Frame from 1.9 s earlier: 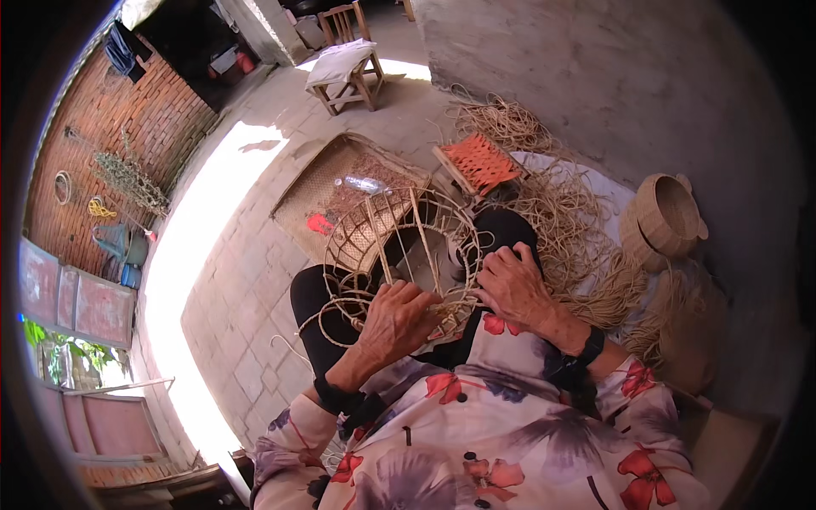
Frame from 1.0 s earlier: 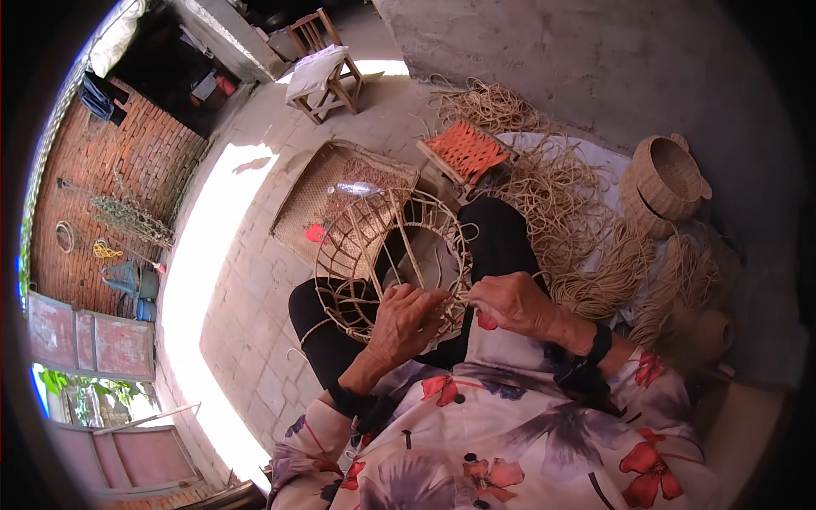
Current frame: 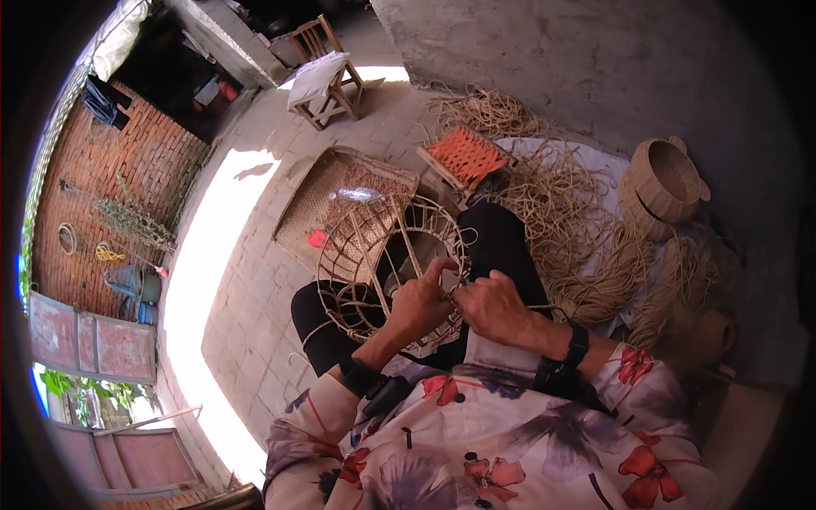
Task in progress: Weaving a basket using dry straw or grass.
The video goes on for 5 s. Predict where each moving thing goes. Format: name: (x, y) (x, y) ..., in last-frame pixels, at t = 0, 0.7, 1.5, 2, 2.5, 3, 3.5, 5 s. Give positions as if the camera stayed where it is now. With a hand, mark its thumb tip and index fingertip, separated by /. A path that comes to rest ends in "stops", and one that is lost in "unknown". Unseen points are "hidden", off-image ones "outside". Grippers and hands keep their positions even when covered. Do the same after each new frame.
long twisted straw cord: (542, 307) (549, 241) (519, 255) (459, 305) (541, 311) (454, 278) (541, 230) (448, 247)
left hand: (449, 301)/(450, 269) (428, 289)/(432, 290) (496, 274)/(489, 268) (448, 306)/(448, 295) (452, 302)/(464, 272) (450, 283)/(449, 271) (405, 288)/(421, 272) (397, 197)/(399, 199)
right hand: (466, 309)/(466, 305) (672, 176)/(669, 183) (456, 325)/(449, 315) (477, 322)/(474, 316) (474, 321)/(476, 318) (461, 288)/(464, 280) (633, 172)/(638, 185) (441, 274)/(437, 289)

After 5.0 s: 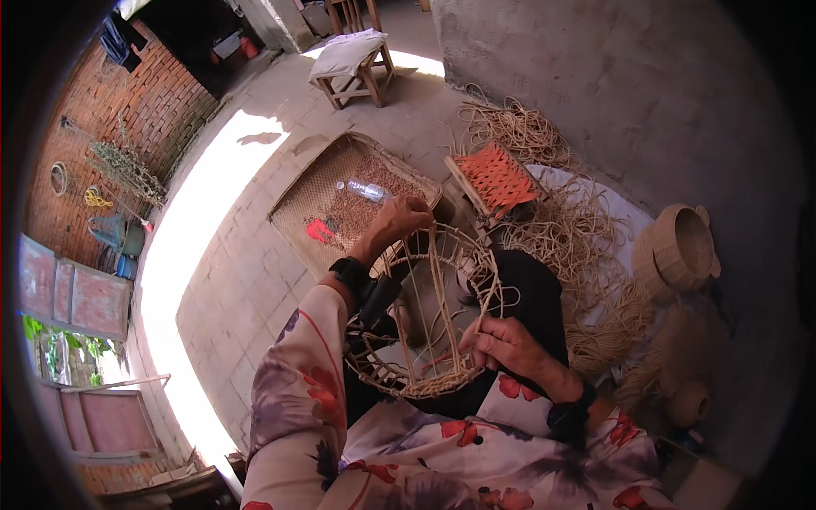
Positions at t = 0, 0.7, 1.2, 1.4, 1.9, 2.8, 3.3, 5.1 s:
long twisted straw cord: (486, 306) (481, 305) (464, 263) (455, 252) (455, 266) (450, 287) (452, 291) (476, 348)
left hand: (425, 220)/(425, 221) (417, 219)/(417, 214) (419, 222)/(417, 220) (418, 220)/(417, 217) (417, 227)/(434, 222) (441, 226)/(437, 226) (434, 234)/(435, 235) (454, 337)/(460, 332)
right hand: (474, 337)/(464, 348) (471, 334)/(464, 348) (458, 226)/(456, 240) (440, 204)/(444, 216) (431, 224)/(441, 232) (435, 229)/(437, 228) (455, 237)/(458, 226) (492, 377)/(498, 375)

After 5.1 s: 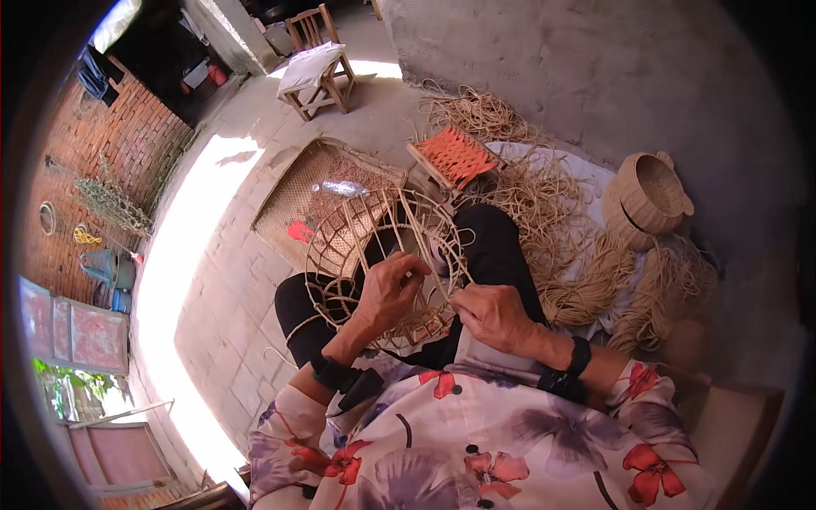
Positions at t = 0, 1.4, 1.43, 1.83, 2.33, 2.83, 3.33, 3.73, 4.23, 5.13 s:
long twisted straw cord: (440, 283) (508, 314) (516, 304) (509, 301) (527, 291) (489, 196) (402, 264) (400, 270) (454, 257) (463, 251)
left hand: (418, 276)/(423, 270) (443, 295)/(466, 275) (443, 296)/(466, 275) (449, 298)/(471, 275) (445, 291)/(454, 262) (437, 278)/(438, 264) (387, 294)/(403, 292) (380, 302)/(394, 300) (440, 284)/(457, 278) (436, 287)/(441, 281)
right hand: (461, 310)/(465, 306) (552, 312)/(554, 305) (573, 301)/(572, 295) (538, 277)/(539, 266) (468, 315)/(474, 308) (459, 286)/(461, 276) (445, 276)/(433, 264) (437, 284)/(434, 276) (450, 267)/(446, 237) (455, 289)/(459, 286)

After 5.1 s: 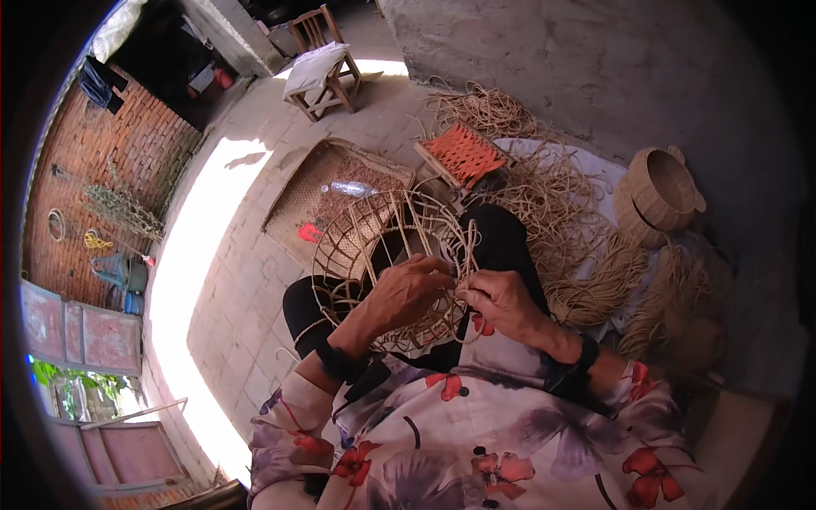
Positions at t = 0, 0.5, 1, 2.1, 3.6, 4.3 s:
long twisted straw cord: (469, 255) (458, 240) (511, 264) (454, 261) (499, 262) (570, 212)
left hand: (442, 291)/(447, 285) (440, 295)/(443, 292) (431, 288)/(432, 284) (441, 291)/(436, 292) (446, 314)/(449, 300) (444, 297)/(436, 295)
right hand: (461, 294)/(465, 291) (454, 260)/(470, 254) (587, 248)/(592, 258) (463, 265)/(470, 260) (457, 324)/(459, 312) (718, 137)/(714, 125)

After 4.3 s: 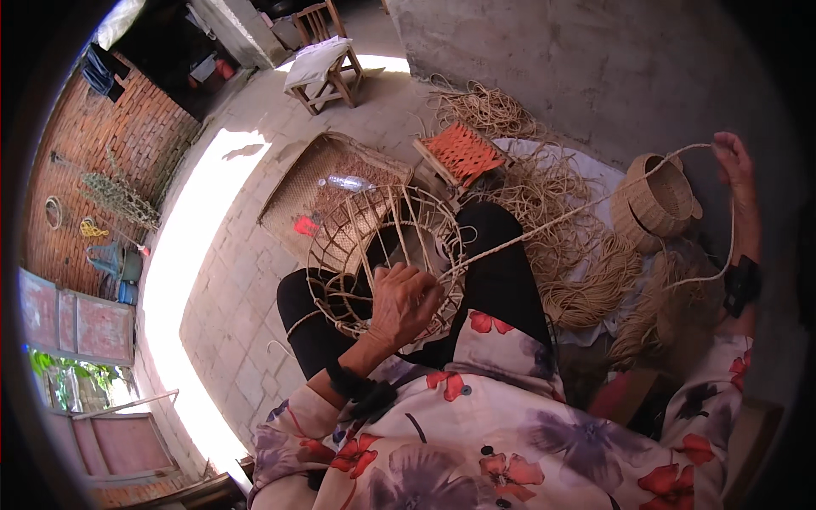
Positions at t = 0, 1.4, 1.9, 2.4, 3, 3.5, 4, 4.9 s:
long twisted straw cord: (567, 213) (422, 253) (420, 254) (419, 260) (425, 289) (412, 273) (451, 272) (535, 332)
left hand: (439, 293)/(431, 291) (406, 311)/(399, 311) (406, 314)/(393, 316) (404, 318)/(394, 319) (411, 320)/(402, 314) (408, 323)/(400, 318) (416, 254)/(414, 265) (435, 291)/(441, 307)
right hand: (718, 145)/(714, 133) (466, 295)/(453, 287) (464, 308)/(443, 297) (462, 300)/(452, 293) (447, 290)/(438, 263) (449, 284)/(445, 265) (468, 304)/(456, 308) (706, 277)/(705, 274)

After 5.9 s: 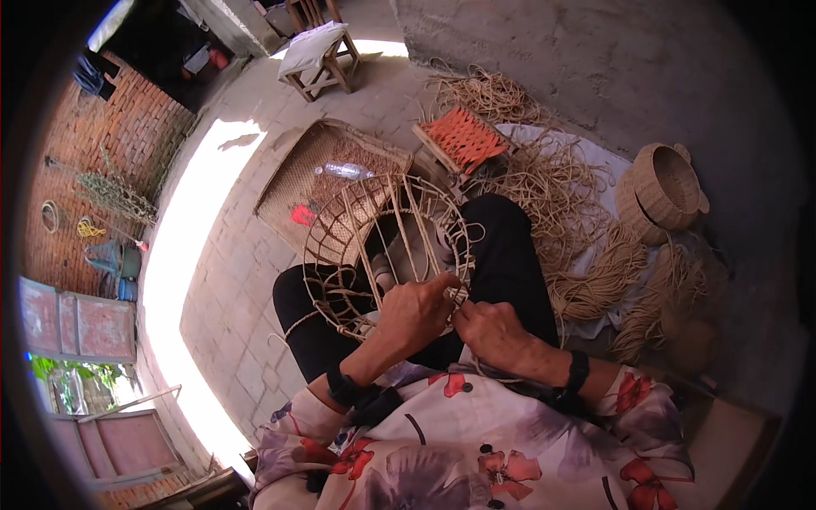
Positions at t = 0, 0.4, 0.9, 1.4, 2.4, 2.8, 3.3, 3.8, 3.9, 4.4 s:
long twisted straw cord: (491, 376) (460, 319) (459, 308) (464, 305) (294, 290) (285, 295) (301, 288) (412, 311) (403, 308) (413, 298)
left hand: (445, 300)/(450, 286) (446, 298)/(453, 277) (439, 303)/(460, 280) (422, 291)/(443, 274) (206, 291)/(203, 282) (400, 317)/(401, 309) (392, 317)/(392, 314) (369, 315)/(378, 313) (370, 307)/(379, 303) (394, 283)/(408, 252)
right hand: (468, 330)/(464, 323) (476, 336)/(474, 330) (466, 331)/(470, 324) (481, 309)/(482, 302) (445, 323)/(425, 308) (445, 309)/(427, 296) (449, 316)/(426, 305) (453, 310)/(431, 293) (451, 315)/(427, 298) (436, 317)/(424, 311)

